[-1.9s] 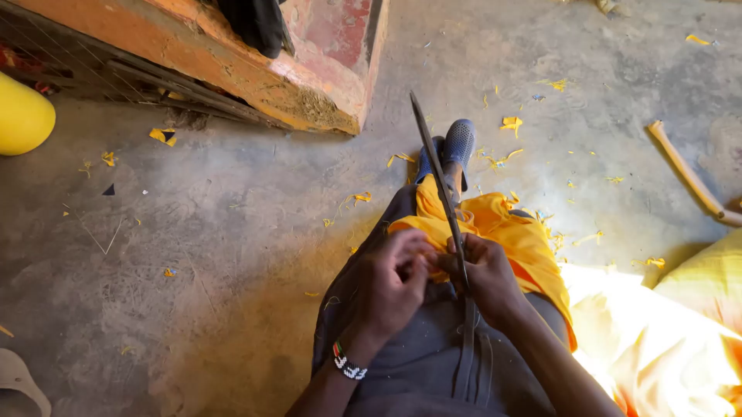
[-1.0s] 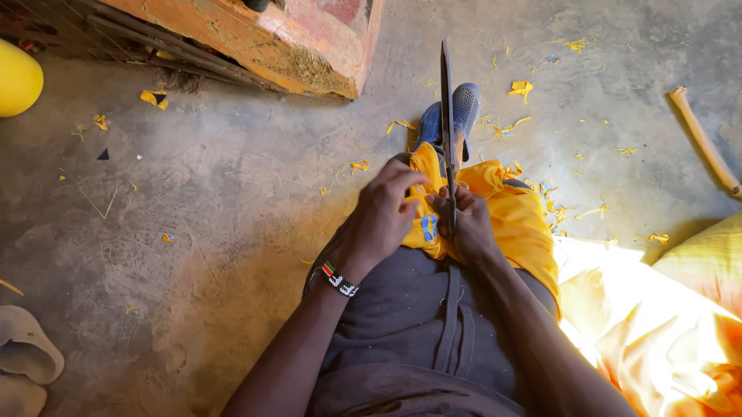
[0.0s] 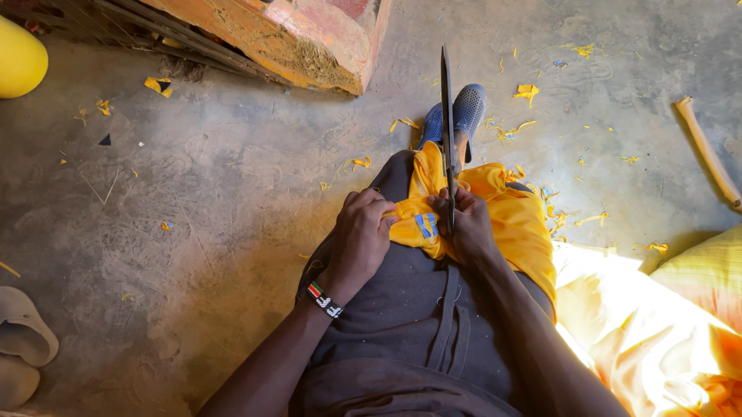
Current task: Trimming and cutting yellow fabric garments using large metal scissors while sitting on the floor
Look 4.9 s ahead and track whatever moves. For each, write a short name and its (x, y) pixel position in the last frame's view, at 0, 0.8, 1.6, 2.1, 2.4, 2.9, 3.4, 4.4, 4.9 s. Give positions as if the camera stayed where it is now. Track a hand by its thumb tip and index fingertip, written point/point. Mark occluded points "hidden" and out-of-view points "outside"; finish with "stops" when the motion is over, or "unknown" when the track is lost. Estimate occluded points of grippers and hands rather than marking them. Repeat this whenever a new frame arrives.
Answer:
large metal scissors: (449, 160) (446, 159) (478, 233) (495, 245) (495, 246) (481, 241) (471, 228) (460, 161) (508, 227)
yellow shirt with blue stripes: (489, 214) (459, 210) (453, 221) (454, 216) (457, 217) (456, 213) (457, 210) (456, 204) (466, 230)
left hand: (395, 213)/(394, 208) (377, 192)/(383, 201) (369, 192)/(374, 189) (373, 223)/(370, 217) (373, 214)/(372, 217) (367, 208)/(370, 207) (363, 197)/(366, 199) (417, 185)/(421, 211) (423, 234)/(425, 201)
right hand: (428, 198)/(441, 205) (434, 214)/(456, 212) (514, 289)/(543, 280) (527, 309)/(563, 301) (526, 306)/(563, 299) (518, 294)/(539, 279) (519, 273)/(532, 270) (437, 237)/(460, 234) (509, 293)/(515, 278)

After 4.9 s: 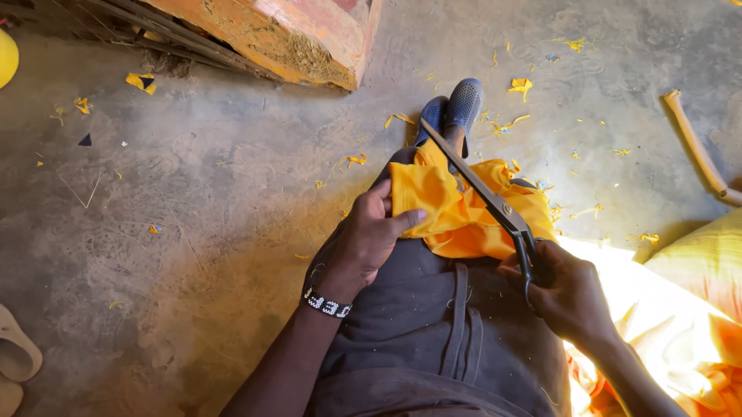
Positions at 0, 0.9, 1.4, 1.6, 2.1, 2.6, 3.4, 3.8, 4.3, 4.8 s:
large metal scissors: (504, 210) (537, 248) (532, 232) (529, 235) (527, 243) (526, 237) (525, 229) (530, 243) (526, 233) (523, 244)
yellow shirt with blue stripes: (464, 214) (505, 189) (507, 176) (504, 172) (504, 179) (502, 179) (502, 174) (506, 182) (503, 177) (501, 176)
left hand: (421, 220)/(421, 187) (473, 204)/(447, 121) (496, 209)/(456, 124) (495, 208)/(454, 126) (481, 189)/(479, 136) (496, 208)/(486, 158) (497, 214)/(489, 144) (473, 193)/(473, 171) (486, 209)/(471, 170) (478, 208)/(473, 162)
right hand: (507, 276)/(512, 261) (533, 320)/(554, 309) (510, 317)/(545, 286) (509, 319)/(542, 299) (516, 326)/(544, 310) (510, 325)/(533, 299) (512, 308)/(539, 284) (521, 317)/(550, 310) (512, 310)/(544, 301) (507, 330)/(533, 295)

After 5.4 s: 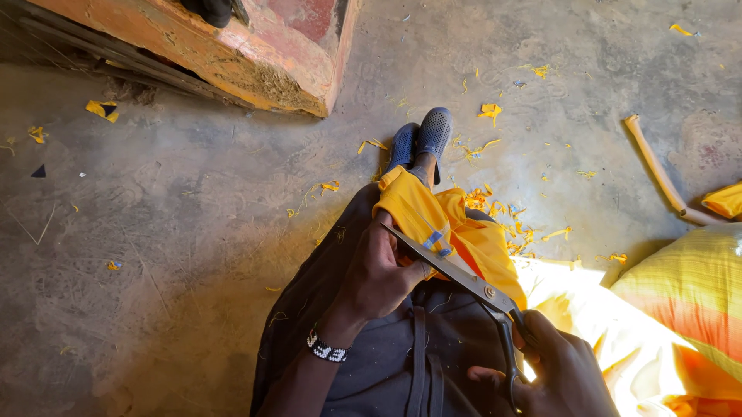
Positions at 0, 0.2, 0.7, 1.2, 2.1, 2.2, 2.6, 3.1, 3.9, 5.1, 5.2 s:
large metal scissors: (488, 293) (485, 289) (489, 296) (484, 292) (458, 341) (440, 370) (387, 373) (386, 366) stops
yellow shirt with blue stripes: (448, 229) (447, 230) (450, 234) (453, 236) (430, 243) (420, 246) (413, 241) (409, 298) (400, 285) (420, 172) (414, 168)
left hand: (433, 266)/(425, 216) (439, 270)/(430, 223) (426, 261)/(426, 233) (436, 274)/(428, 219) (323, 260)/(331, 222) (294, 242)/(290, 226) (463, 289)/(490, 272) (343, 266)/(363, 257) (389, 312)/(381, 313) (471, 390)/(460, 390) (469, 381)/(461, 380)
right hand: (471, 383)/(505, 346) (465, 382)/(506, 349) (477, 383)/(501, 361) (477, 368)/(502, 359) outside/(525, 396) outside/(499, 409) (439, 415)/(447, 394) (527, 350)/(537, 335) (455, 359)/(448, 344) (464, 315)/(457, 306) (474, 320)/(467, 311)

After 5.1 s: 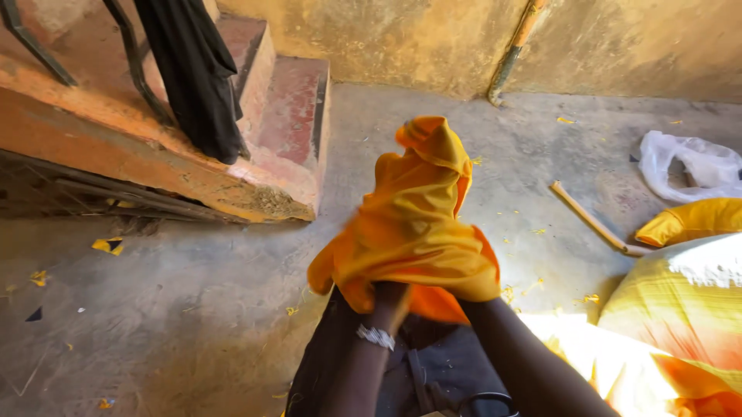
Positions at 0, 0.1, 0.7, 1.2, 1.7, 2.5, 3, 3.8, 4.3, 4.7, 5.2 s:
yellow shirt with blue stripes: (412, 226) (406, 221) (440, 232) (396, 248) (403, 289) (424, 259) (648, 324) outside outside stops
plain yellow garment: hidden hidden hidden hidden hidden hidden hidden outside outside (634, 405) (698, 413)
left hand: (498, 384)/(490, 392) (495, 377)/(489, 384) (401, 295)/(409, 294) (283, 230)/(289, 224) (276, 331)/(264, 324) (362, 234)/(371, 229) (441, 219)/(442, 217) (415, 284)/(417, 276) (419, 290)/(419, 281) (405, 301)/(404, 282) (410, 318)/(402, 293)
right hand: (479, 347)/(471, 342) (489, 350)/(481, 345) (509, 291)/(500, 288) (517, 295)/(507, 292) (571, 266)/(573, 255) (474, 214)/(461, 191) outside/(740, 341) outside outside outside outside

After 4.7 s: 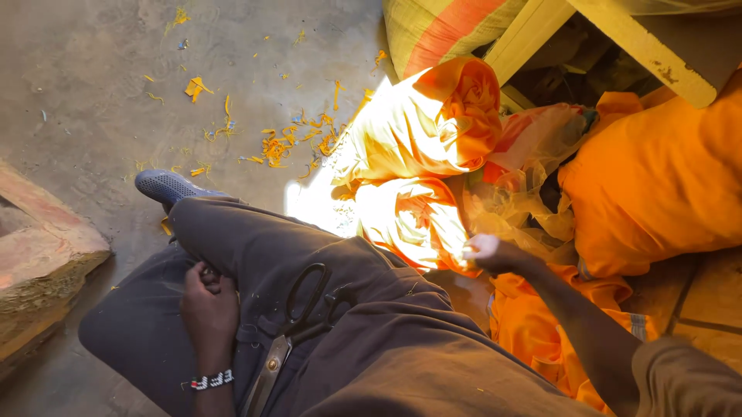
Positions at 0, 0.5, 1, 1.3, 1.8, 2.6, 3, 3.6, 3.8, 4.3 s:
plain yellow garment: (417, 222) (465, 160) outside (234, 153) (96, 286) (74, 284) (83, 273) (108, 261) (126, 255) (117, 249)
left hand: (226, 281)/(207, 265) (245, 290)/(215, 280) (249, 286)/(223, 273) (238, 272)/(220, 262) (214, 234)/(188, 215) (165, 251)/(149, 238) (124, 226)/(120, 239) (175, 225)/(158, 218) (190, 209)/(147, 200) (125, 211)/(143, 194)
right hand: (467, 259)/(474, 261) (575, 54)/(573, 69) (492, 47)/(490, 46) (312, 136)/(319, 138) (174, 203)/(169, 217) (314, 125)/(309, 99) (179, 216)/(178, 215) (144, 211)/(144, 209) (125, 197)/(131, 210) (158, 231)/(155, 193)

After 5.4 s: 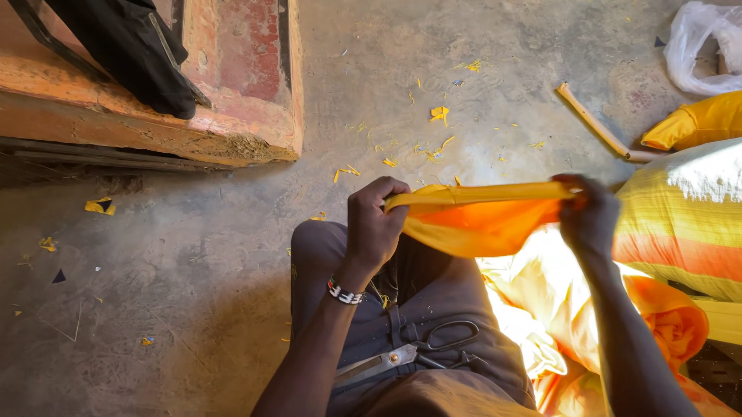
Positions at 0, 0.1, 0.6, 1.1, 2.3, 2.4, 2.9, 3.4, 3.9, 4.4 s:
large metal scissors: (398, 357) (398, 357) (398, 357) (398, 357) (447, 300) (449, 296) (425, 269) (420, 268) (420, 270) (403, 265)
plain yellow garment: (481, 217) (490, 203) (508, 211) (375, 275) (346, 304) (350, 301) (357, 288) (359, 280) (363, 277) (367, 274)
left hand: (402, 204)/(409, 197) (388, 210)/(396, 191) (328, 183)/(327, 153) (284, 334)/(280, 314) (277, 344)/(286, 339) (284, 337)/(293, 336) (289, 318)/(296, 318) (308, 297)/(309, 299) (326, 288)/(323, 283) (333, 297)/(322, 271)
right hand: (567, 207)/(556, 179) (616, 197)/(601, 165) (700, 220)/(695, 189) (477, 336)/(469, 311) (498, 379)/(502, 337) (498, 370)/(515, 332) (455, 336)/(486, 314) (449, 334)/(481, 313) (444, 332)/(476, 312) (429, 332)/(453, 304)

